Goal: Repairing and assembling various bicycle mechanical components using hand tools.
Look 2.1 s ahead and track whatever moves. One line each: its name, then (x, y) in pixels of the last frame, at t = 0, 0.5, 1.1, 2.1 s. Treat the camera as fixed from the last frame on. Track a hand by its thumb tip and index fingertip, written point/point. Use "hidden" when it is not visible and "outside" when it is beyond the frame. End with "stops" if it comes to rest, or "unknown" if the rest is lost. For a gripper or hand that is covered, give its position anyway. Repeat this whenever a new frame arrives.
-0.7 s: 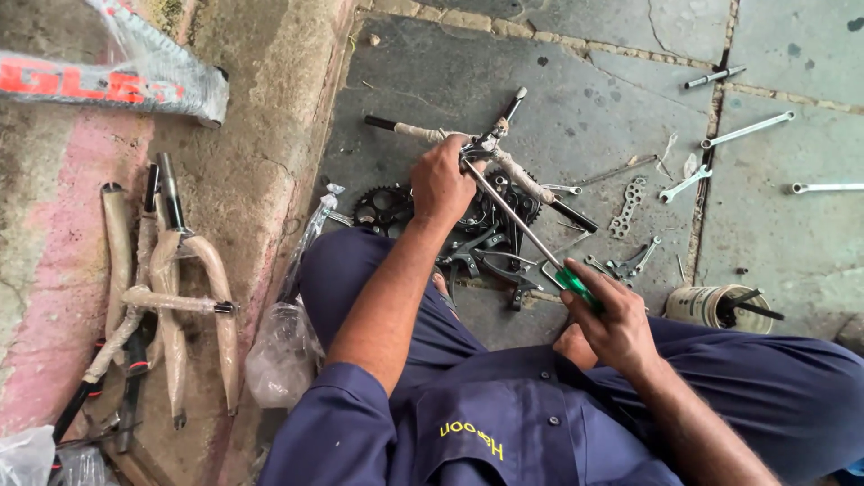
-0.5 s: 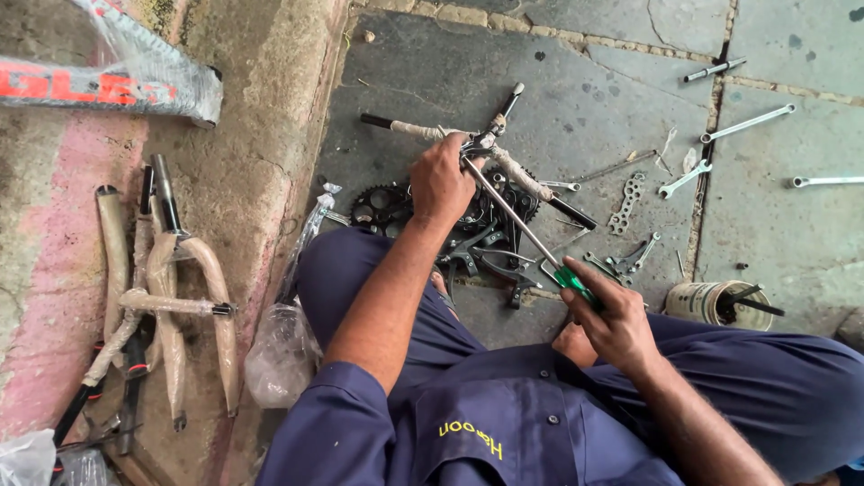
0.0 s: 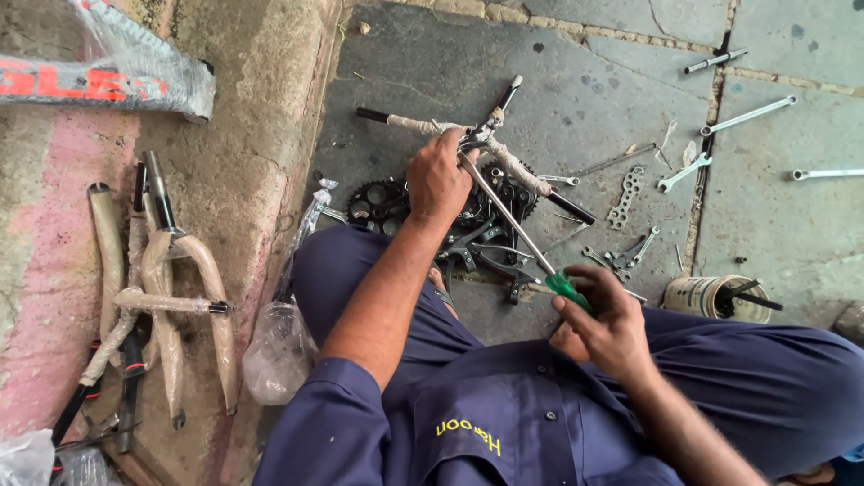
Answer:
green-handled screwdriver: (532, 248) (532, 257) (540, 254) (604, 184)
black brake lever: (473, 140) (474, 143) (478, 135) (562, 218)
left hand: (477, 152)/(460, 134) (485, 151)/(465, 143) (482, 148)/(463, 138) (550, 209)/(546, 204)
right hand: (557, 302)/(561, 272) (572, 297)/(554, 282) (565, 298)/(572, 274) (564, 241)/(569, 236)

